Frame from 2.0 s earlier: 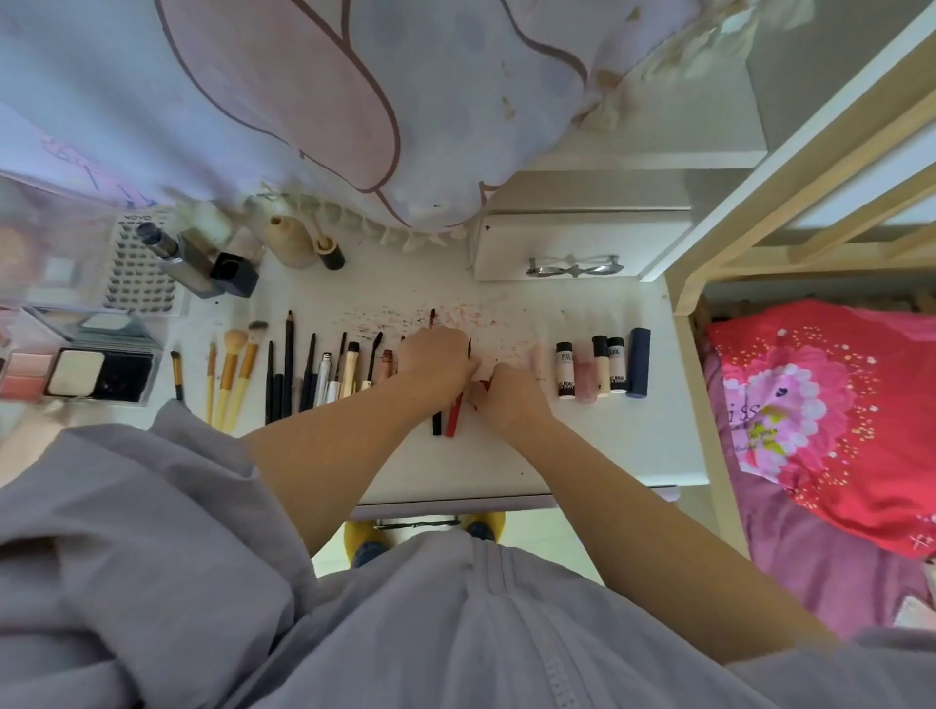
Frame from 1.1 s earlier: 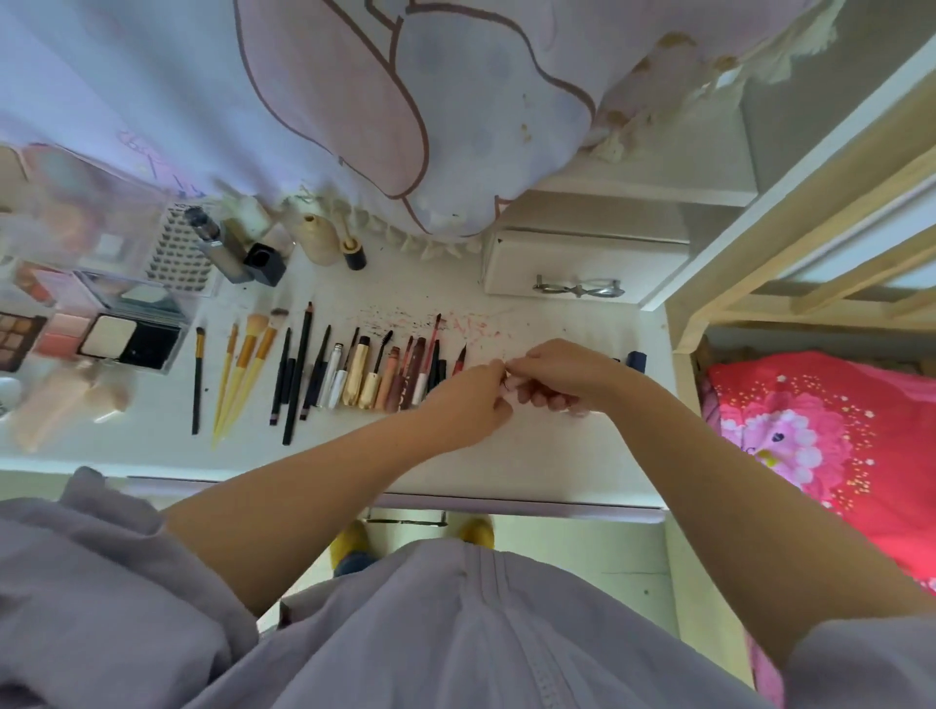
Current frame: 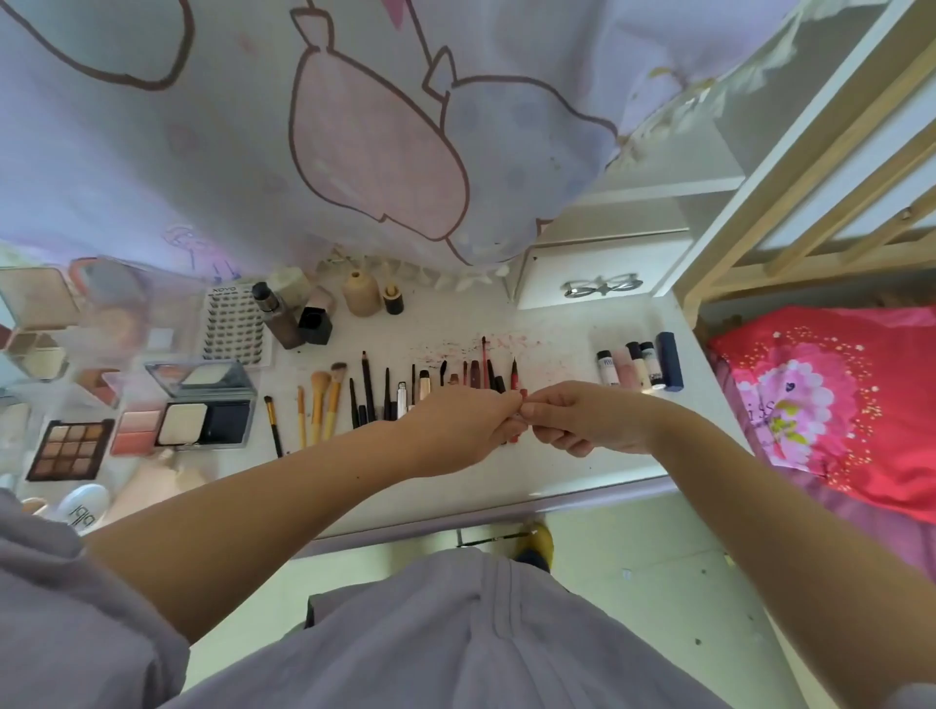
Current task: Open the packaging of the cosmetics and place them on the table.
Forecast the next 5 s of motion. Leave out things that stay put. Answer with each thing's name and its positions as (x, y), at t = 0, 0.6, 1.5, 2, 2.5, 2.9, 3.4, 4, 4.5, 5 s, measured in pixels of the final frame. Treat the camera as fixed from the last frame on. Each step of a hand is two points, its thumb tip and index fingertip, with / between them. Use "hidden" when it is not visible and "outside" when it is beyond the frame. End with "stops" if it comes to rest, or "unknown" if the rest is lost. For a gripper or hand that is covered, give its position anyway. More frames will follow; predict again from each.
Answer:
pale pink lipstick with silver tube: (521, 408) (555, 347) (546, 335) stops
peach pink lipstick cap: hidden (614, 338) (560, 336) stops
white lip tint tube with black base: (607, 371) (607, 371) (607, 371) (593, 369) (580, 382) (570, 392) (561, 408) (570, 397) (566, 383) (579, 376)
left hand: (524, 419)/(506, 424) (556, 351)/(553, 346) (586, 370)/(573, 369) (592, 373)/(578, 377) (588, 384)/(575, 396) (578, 396)/(558, 397) (570, 413)/(552, 418) (580, 401)/(564, 399) (576, 389)/(559, 391) (587, 380)/(571, 379)
right hand: (517, 411)/(517, 442) (595, 338)/(595, 343) (600, 337)/(593, 339) (581, 335)/(598, 351) (580, 352)/(586, 381) (573, 369)/(574, 401) (577, 396)/(570, 416) (587, 370)/(575, 397) (587, 364)/(576, 381) (597, 364)/(600, 380)

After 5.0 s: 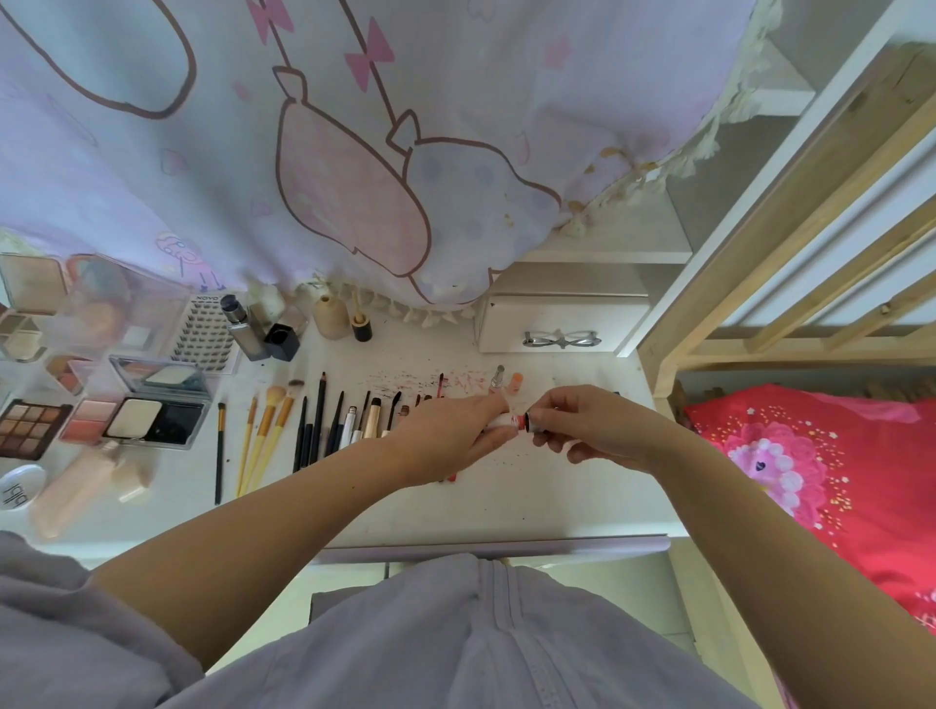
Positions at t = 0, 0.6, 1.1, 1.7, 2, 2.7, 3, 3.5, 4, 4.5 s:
white lip tint tube with black base: (506, 421) (494, 412) stops
black and white lip tint applicator cap: hidden (547, 425) (520, 415) stops
dusty pink lip gloss tube: (588, 411) (588, 411) (588, 411) (583, 400) (582, 402) (572, 424) (570, 453) (556, 488) (539, 487) (542, 501)
left hand: (513, 426)/(501, 424) (499, 417)/(493, 402) (492, 416)/(484, 401) (578, 420)/(559, 421) (573, 424)/(563, 440) (550, 420)/(539, 428) (533, 407)/(555, 444) (532, 431)/(533, 466) (519, 436)/(515, 467) (528, 449)/(521, 480)
right hand: (524, 411)/(526, 428) (544, 428)/(548, 425) (516, 419)/(518, 407) (578, 399)/(569, 402) (566, 395)/(569, 405) (548, 379)/(549, 425) (546, 379)/(555, 431) (557, 416)/(543, 465) (544, 445)/(541, 470) (545, 439)/(536, 488)

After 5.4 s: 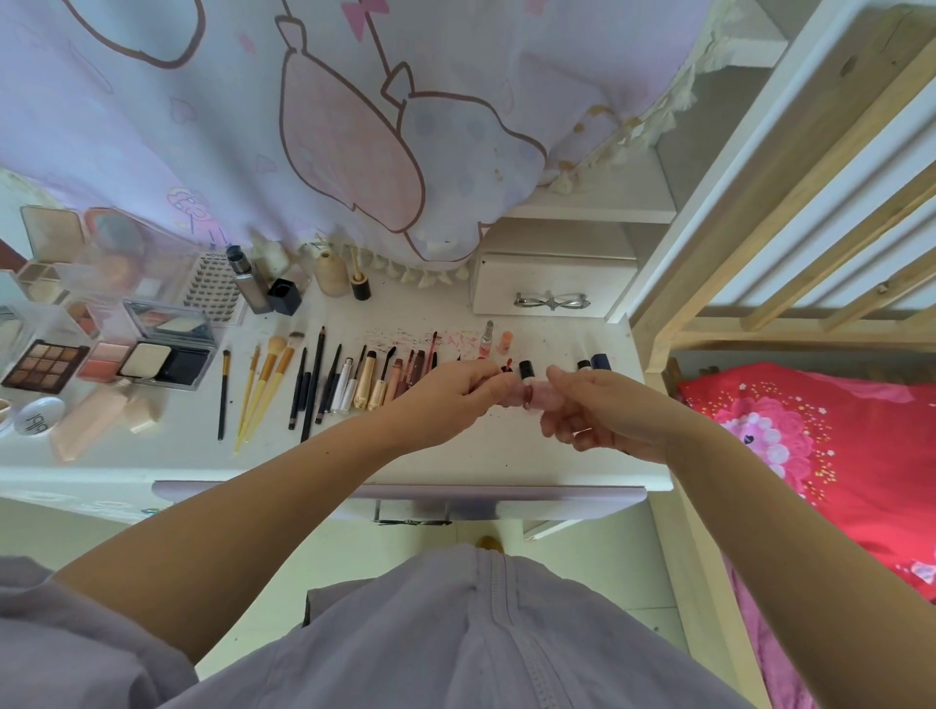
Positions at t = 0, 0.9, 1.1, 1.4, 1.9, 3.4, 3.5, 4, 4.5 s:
dusty pink lip gloss tube: (516, 395) (476, 416) (459, 384) (465, 391) (475, 399) stops
pink lip gloss applicator cap: hidden (550, 404) (560, 397) (536, 406) (504, 408) hidden hidden hidden hidden
beige lip gloss tube: (526, 376) (526, 376) (526, 376) (526, 376) (526, 376) (618, 351) stops
left hand: (512, 372)/(508, 403) (479, 411)/(464, 433) (464, 393)/(467, 396) (474, 401)/(473, 390) (481, 394)/(472, 377) (604, 358)/(583, 373) (599, 358)/(578, 370) (607, 368)/(590, 377) (609, 362)/(591, 369)
right hand: (536, 371)/(520, 402) (542, 413)/(543, 409) (550, 406)/(545, 391) (526, 398)/(530, 395) (500, 406)/(508, 390) (599, 337)/(603, 356) (601, 324)/(613, 359) (613, 332)/(619, 365) (619, 338)/(613, 357)

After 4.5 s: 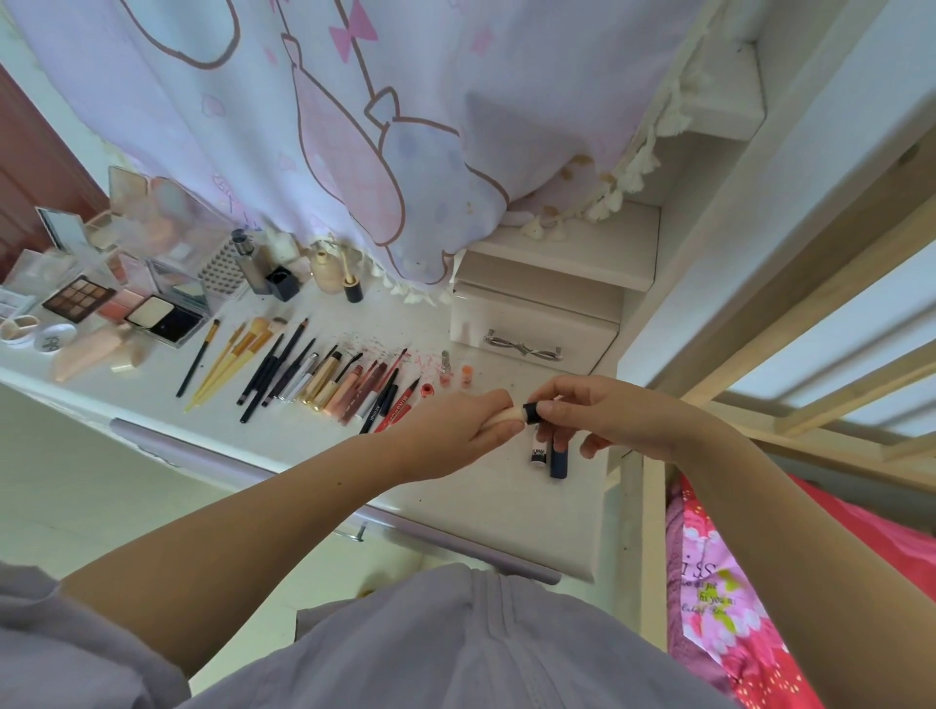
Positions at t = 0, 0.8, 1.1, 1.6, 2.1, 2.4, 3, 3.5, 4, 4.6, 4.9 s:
beige lip gloss tube: (507, 418) (492, 425) (498, 433) (505, 379) stops
black lip gloss applicator cap: hidden (579, 425) (594, 422) (531, 387) stops
white lip tint tube with black base: (540, 450) (540, 450) (540, 450) (540, 450) (540, 450) (539, 437) (543, 403) (542, 399) (540, 408) stops
left hand: (519, 423)/(504, 426) (497, 424)/(486, 442) (507, 429)/(502, 436) (506, 387)/(502, 383) (505, 408)/(488, 391) (543, 443)/(521, 444) (541, 404)/(540, 419) (543, 396)/(541, 419) (540, 405)/(539, 429) stops
right hand: (532, 400)/(527, 418) (574, 429)/(561, 423) (589, 425)/(579, 424) (529, 393)/(528, 384) (545, 395)/(546, 386) (538, 414)/(541, 415) (551, 374)/(559, 407) (559, 391)/(558, 397) (557, 394)/(555, 422) (563, 388)/(555, 416) (558, 389)/(547, 412)

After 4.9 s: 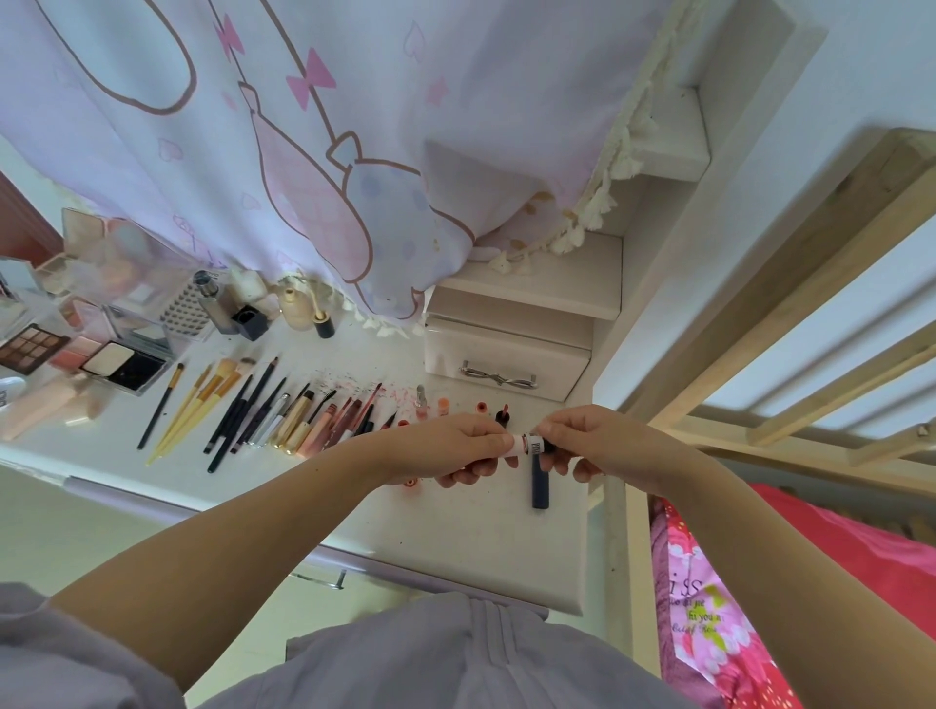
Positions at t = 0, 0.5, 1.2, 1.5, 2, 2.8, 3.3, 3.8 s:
white lip tint tube with black base: (516, 444) (505, 460) (485, 467) (476, 445) stops
black and white lip tint applicator cap: hidden hidden (537, 452) (504, 445) stops
navy lipstick tube: (540, 481) (540, 481) (540, 481) (540, 481) (540, 481) (526, 472) (476, 478) (463, 481)
navy lipstick cap: hidden hidden hidden hidden hidden hidden (526, 464) (505, 480)
left hand: (514, 437)/(514, 466) (511, 447)/(511, 482) (490, 467)/(483, 465) (474, 445)/(472, 451) (496, 488)/(485, 492) (529, 483)/(521, 486) (487, 480)/(484, 472) (472, 486)/(462, 459)
right hand: (533, 424)/(524, 447) (535, 453)/(516, 458) (528, 464)/(534, 457) (501, 447)/(504, 439) (533, 439)/(544, 430) (519, 473)/(517, 484) (516, 471)/(515, 456) (498, 491)/(505, 461)

